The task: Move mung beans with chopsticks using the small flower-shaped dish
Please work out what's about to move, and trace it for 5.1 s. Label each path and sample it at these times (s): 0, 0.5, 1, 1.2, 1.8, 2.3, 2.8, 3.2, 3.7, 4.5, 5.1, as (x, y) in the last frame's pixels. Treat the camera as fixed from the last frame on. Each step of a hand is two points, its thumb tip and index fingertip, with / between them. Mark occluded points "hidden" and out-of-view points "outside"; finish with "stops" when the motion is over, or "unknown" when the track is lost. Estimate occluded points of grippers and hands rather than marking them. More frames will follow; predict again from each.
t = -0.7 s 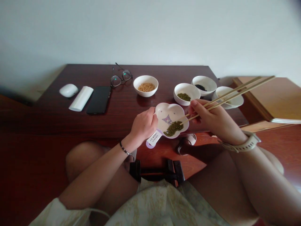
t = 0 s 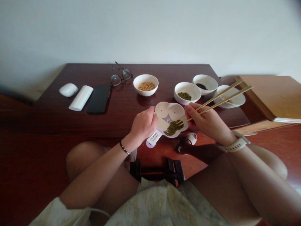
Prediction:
pair of wooden chopsticks: (214, 104) (217, 103) (212, 103) (215, 103) (210, 103) (205, 105) (202, 107) (206, 103) (198, 110) (200, 104) (206, 92)
left hand: (155, 114)/(155, 117) (155, 113)/(155, 117) (155, 113)/(155, 117) (155, 113)/(155, 117) (155, 113)/(156, 116) (155, 113)/(156, 116) (155, 113)/(155, 116) (155, 113)/(155, 116) (155, 114)/(155, 116) (154, 112)/(155, 115) (153, 109)/(154, 111)
right hand: (185, 107)/(189, 119) (190, 103)/(191, 116) (185, 108)/(187, 119) (186, 104)/(189, 118) (183, 105)/(186, 117) (179, 109)/(183, 120) (176, 112)/(181, 122) (180, 107)/(183, 118) (172, 116)/(178, 125) (173, 112)/(179, 122) (180, 98)/(182, 110)

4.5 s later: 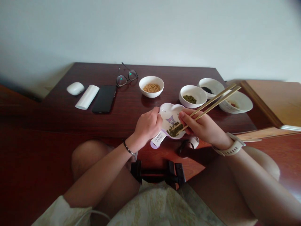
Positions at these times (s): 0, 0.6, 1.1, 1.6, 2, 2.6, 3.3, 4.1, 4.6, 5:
pair of wooden chopsticks: (207, 108) (214, 97) (216, 98) (213, 98) (217, 96) (215, 96) (235, 85) (211, 94) stops
right hand: (179, 115)/(185, 126) (186, 101)/(188, 113) (191, 96)/(189, 111) (187, 103)/(187, 115) (192, 97)/(192, 112) (191, 100)/(192, 112) (219, 76)/(211, 91) (189, 99)/(191, 112) stops

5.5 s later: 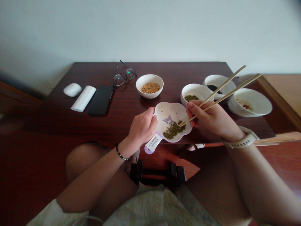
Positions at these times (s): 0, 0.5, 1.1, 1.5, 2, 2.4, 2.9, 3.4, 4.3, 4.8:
pair of wooden chopsticks: (214, 100) (218, 101) (215, 101) (229, 95) (232, 94) (218, 97) (226, 95) (220, 97) (256, 87) (257, 98)
right hand: (189, 104)/(191, 117) (188, 107)/(190, 119) (187, 105)/(191, 118) (196, 98)/(197, 113) (199, 96)/(199, 112) (189, 104)/(192, 117) (194, 100)/(196, 114) (191, 103)/(194, 116) (225, 80)/(216, 93) (233, 86)/(225, 90)

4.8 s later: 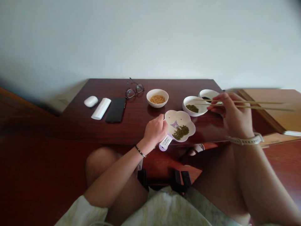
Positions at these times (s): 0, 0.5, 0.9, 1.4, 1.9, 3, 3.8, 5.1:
flower-shaped dish: (179, 126) (177, 125) (177, 124) (177, 124) (176, 124) (175, 120) stops
pair of wooden chopsticks: (238, 105) (220, 126) (213, 125) (213, 128) (216, 118) (217, 115) (213, 116) (210, 118)
left hand: (164, 120)/(164, 123) (163, 119)/(164, 121) (164, 119)/(164, 121) (164, 119)/(164, 121) (164, 119)/(164, 121) (162, 116)/(164, 112) stops
right hand: (221, 97)/(216, 100) (201, 119)/(198, 128) (202, 118)/(196, 125) (196, 122)/(192, 129) (197, 114)/(193, 122) (202, 107)/(197, 120) (198, 109)/(196, 122) (195, 112)/(193, 123)

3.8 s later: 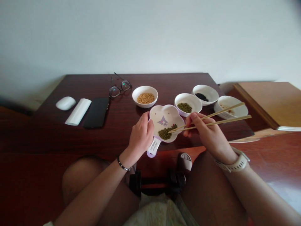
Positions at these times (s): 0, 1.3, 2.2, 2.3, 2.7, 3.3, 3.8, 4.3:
pair of wooden chopsticks: (208, 121) (203, 124) (231, 113) (231, 114) (214, 122) (209, 124) (192, 126) (193, 127)
right hand: (190, 113)/(188, 126) (187, 116)/(185, 127) (218, 102)/(211, 108) (215, 103)/(209, 108) (206, 111)/(195, 121) (199, 112)/(193, 125) (189, 115)/(184, 125) (191, 116)/(187, 124)

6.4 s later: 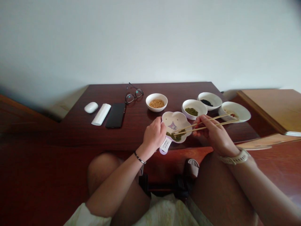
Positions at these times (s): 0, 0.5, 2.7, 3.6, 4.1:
pair of wooden chopsticks: (206, 125) (205, 125) (190, 128) stops
white oval earbud case: (91, 107) (91, 107) hidden (133, 146) (140, 149)
right hand: (199, 116)/(198, 123) (198, 117)/(193, 122) (205, 136)/(198, 132) (139, 139)/(134, 138) (145, 152)/(145, 147)

